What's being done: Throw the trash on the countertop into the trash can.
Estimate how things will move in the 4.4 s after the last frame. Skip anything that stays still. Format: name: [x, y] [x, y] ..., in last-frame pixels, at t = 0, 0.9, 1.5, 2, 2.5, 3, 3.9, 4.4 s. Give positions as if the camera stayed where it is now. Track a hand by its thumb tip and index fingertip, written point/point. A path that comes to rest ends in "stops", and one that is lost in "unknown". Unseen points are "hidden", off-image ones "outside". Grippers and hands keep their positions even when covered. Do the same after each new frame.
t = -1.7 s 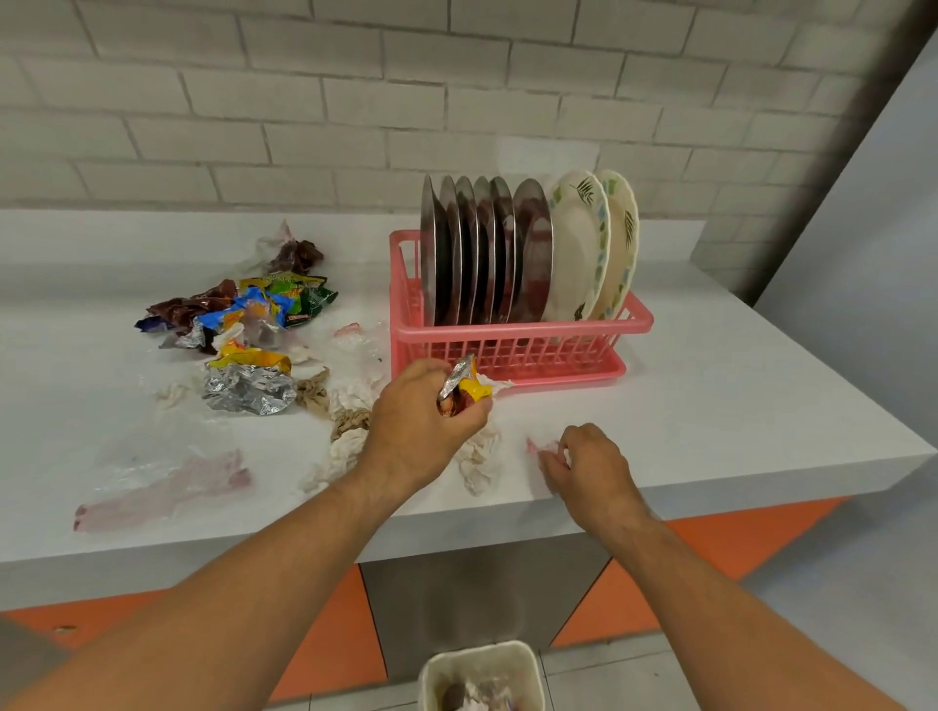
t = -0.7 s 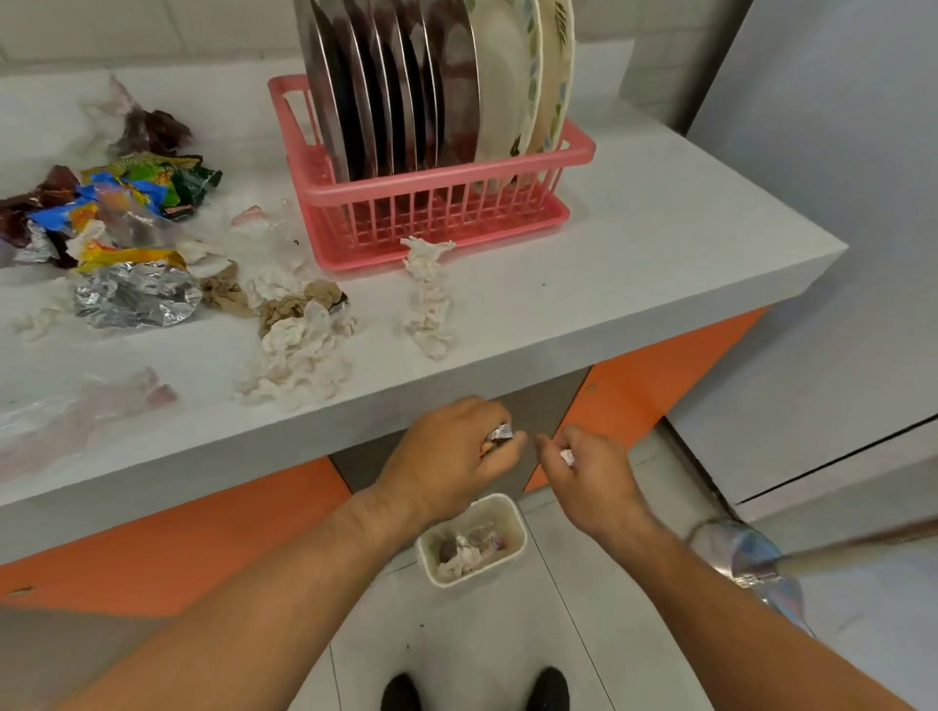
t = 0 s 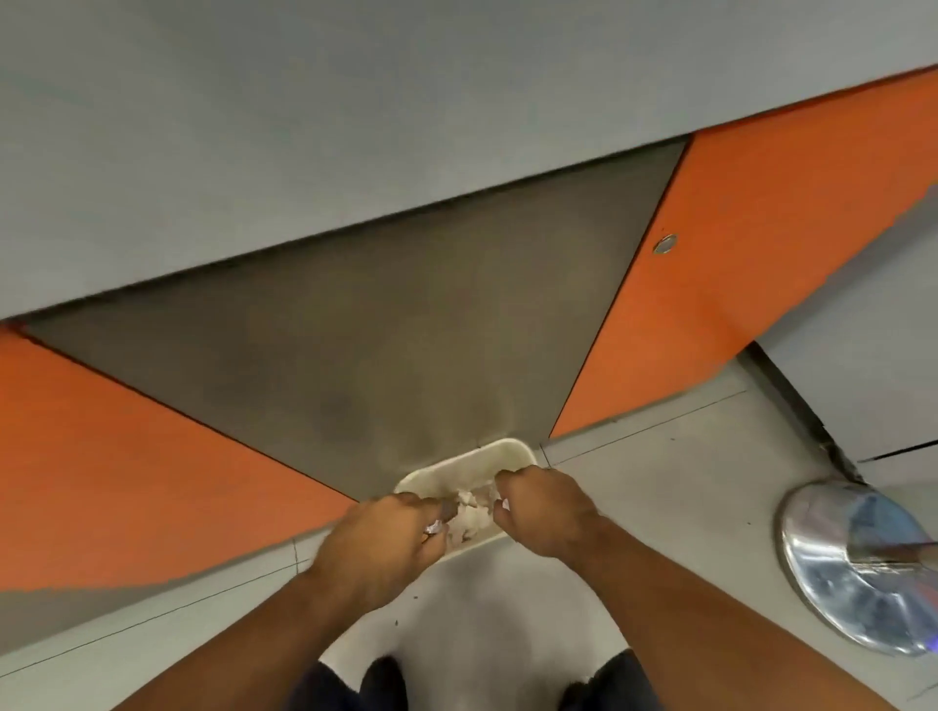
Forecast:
yellow and silver snack wrapper: [432, 528] [491, 496] [466, 495] stops
left hand: [450, 516]/[442, 515] [513, 510]/[498, 481] [476, 512]/[469, 473] unknown
right hand: [493, 495]/[503, 491] [510, 482]/[502, 479] [520, 454]/[511, 438] unknown

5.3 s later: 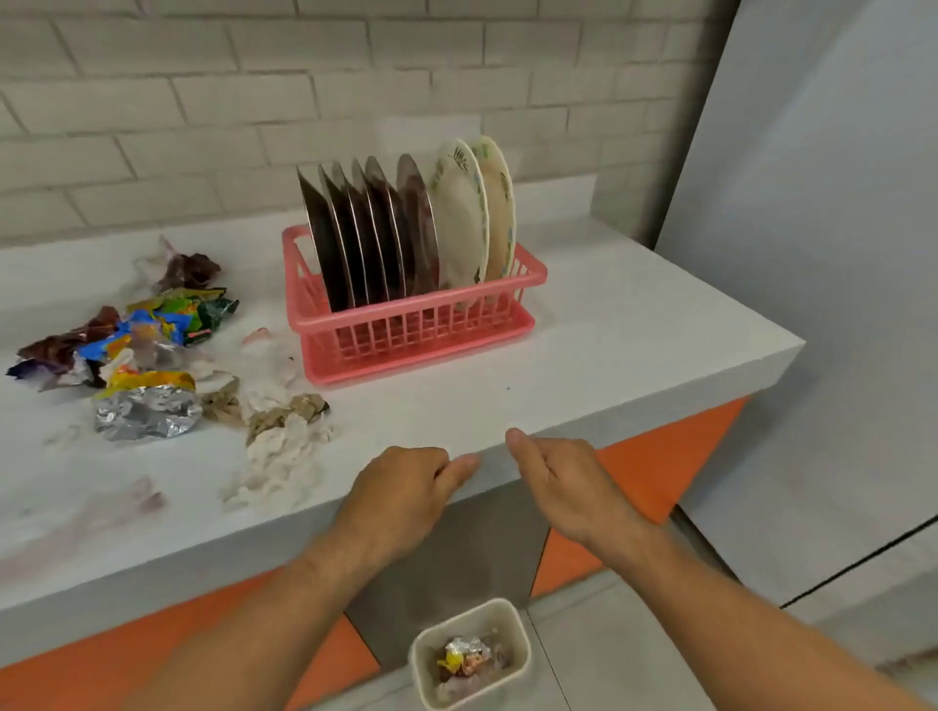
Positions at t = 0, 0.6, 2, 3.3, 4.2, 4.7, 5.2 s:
crumpled brown paper wad: [286, 415] [286, 415] [286, 415] [286, 415] [299, 414] [255, 334] [203, 358]
left hand: [478, 453]/[437, 501] [453, 642]/[425, 685] [467, 666]/[464, 641] [310, 478]/[312, 469] [294, 423]/[309, 419] [247, 326]/[263, 344] [235, 353]/[206, 363]
right hand: [511, 429]/[542, 488] [514, 643]/[535, 672] [493, 665]/[489, 649] [390, 476]/[386, 455] [375, 420]/[362, 418] [343, 409]/[323, 414] [303, 411]/[311, 431]

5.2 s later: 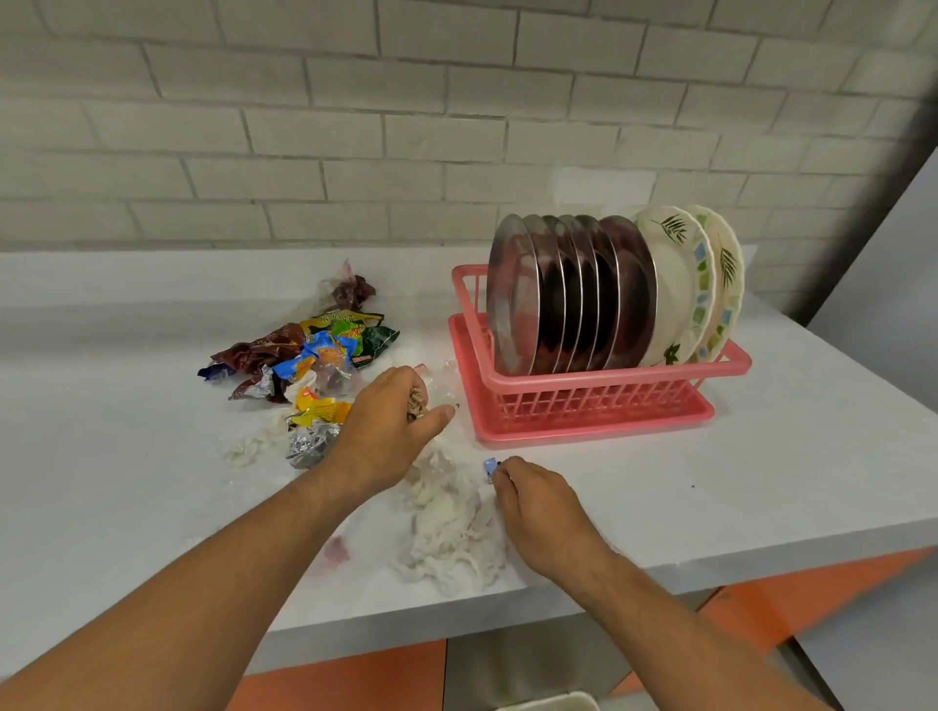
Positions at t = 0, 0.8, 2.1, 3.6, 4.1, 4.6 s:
crumpled brown paper wad: [416, 400] [391, 383] [484, 481] hidden hidden hidden
small white tissue piece: [438, 474] [523, 389] [599, 491] hidden hidden hidden
left hand: [448, 400]/[417, 405] [424, 368]/[423, 388] [519, 451]/[502, 498] [593, 579]/[558, 625] outside outside
right hand: [497, 471]/[499, 493] [532, 407]/[519, 415] [580, 483]/[586, 490] [622, 584]/[657, 658] outside outside

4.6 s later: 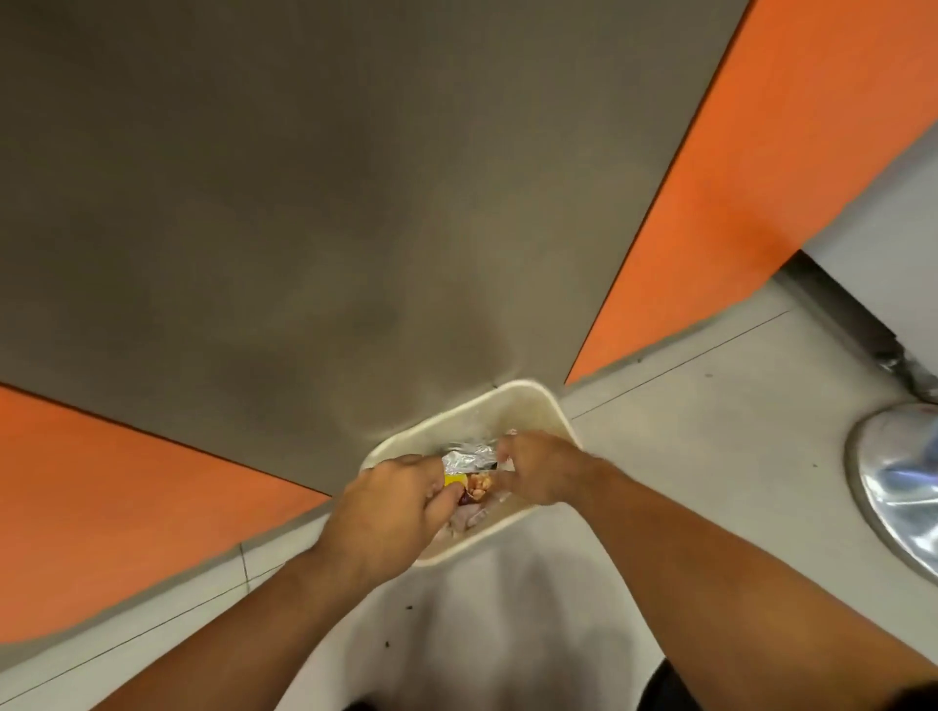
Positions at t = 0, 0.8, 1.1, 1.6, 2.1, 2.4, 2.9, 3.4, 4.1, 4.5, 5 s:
left hand: [458, 479]/[431, 497] [521, 458]/[514, 411] [608, 388]/[563, 265] unknown
right hand: [493, 473]/[504, 465] [536, 443]/[537, 402] [612, 339]/[616, 249] unknown

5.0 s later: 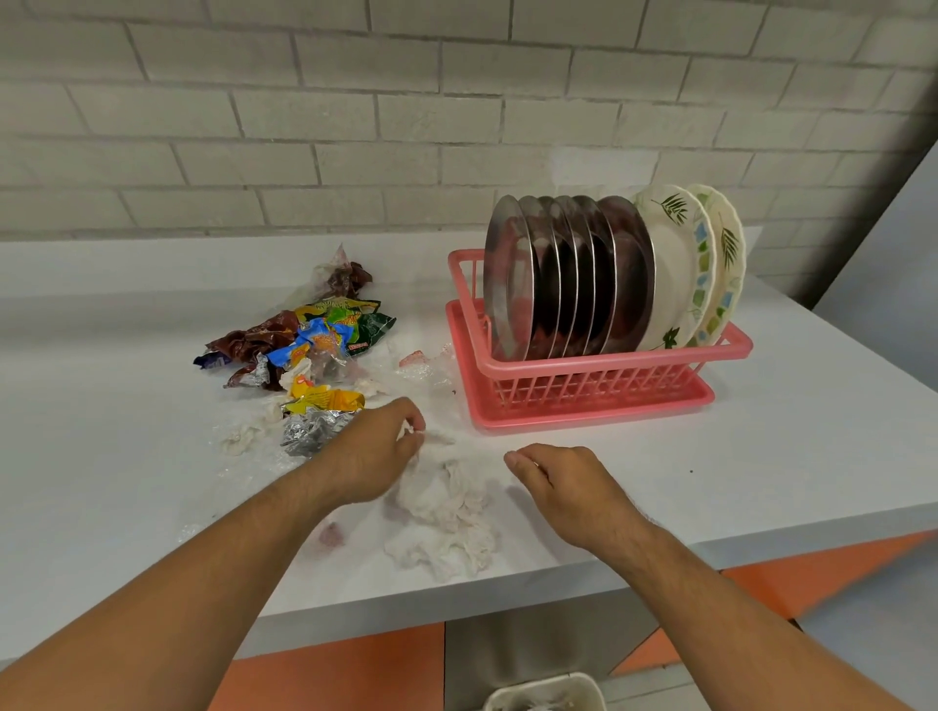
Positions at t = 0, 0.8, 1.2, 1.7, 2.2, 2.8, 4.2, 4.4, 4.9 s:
crumpled white tissue: [437, 484] [429, 438] [437, 418] [572, 492] hidden hidden hidden outside outside
left hand: [421, 428]/[425, 430] [432, 411]/[445, 406] [459, 428]/[449, 425] [621, 479]/[560, 518] [694, 687]/outside outside outside/[562, 707] outside/[610, 690] [713, 684]/[655, 616]
right hand: [511, 454]/[513, 477] [513, 444]/[511, 472] [544, 426]/[530, 428] [648, 485]/[684, 548] [742, 707]/outside outside outside outside/[646, 691] [743, 652]/[716, 596]

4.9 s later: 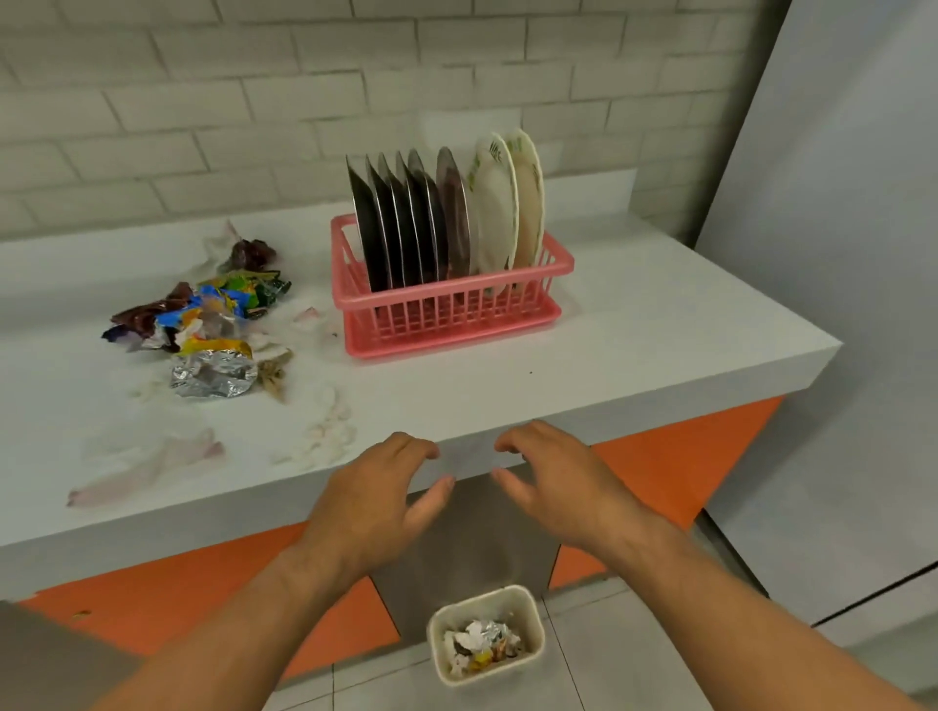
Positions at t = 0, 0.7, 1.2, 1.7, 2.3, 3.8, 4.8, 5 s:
shredded white tissue: [322, 434] [322, 434] [325, 414] [333, 373] [314, 383] hidden hidden hidden
brown paper scrap: [273, 374] [273, 374] [273, 374] [273, 374] [273, 374] [273, 374] [296, 399] [315, 402]
left hand: [451, 479]/[440, 454] [299, 388]/[329, 370] [291, 366]/[316, 364] [304, 364]/[296, 356] [295, 353]/[310, 355] [261, 377]/[237, 404] [210, 369]/[194, 413] [227, 361]/[207, 406]
right hand: [492, 464]/[488, 435] [327, 426]/[353, 401] [342, 417]/[354, 410] [375, 380]/[362, 378] [353, 406]/[358, 389] [294, 374]/[306, 383] [291, 393]/[290, 393] [306, 385]/[308, 398]

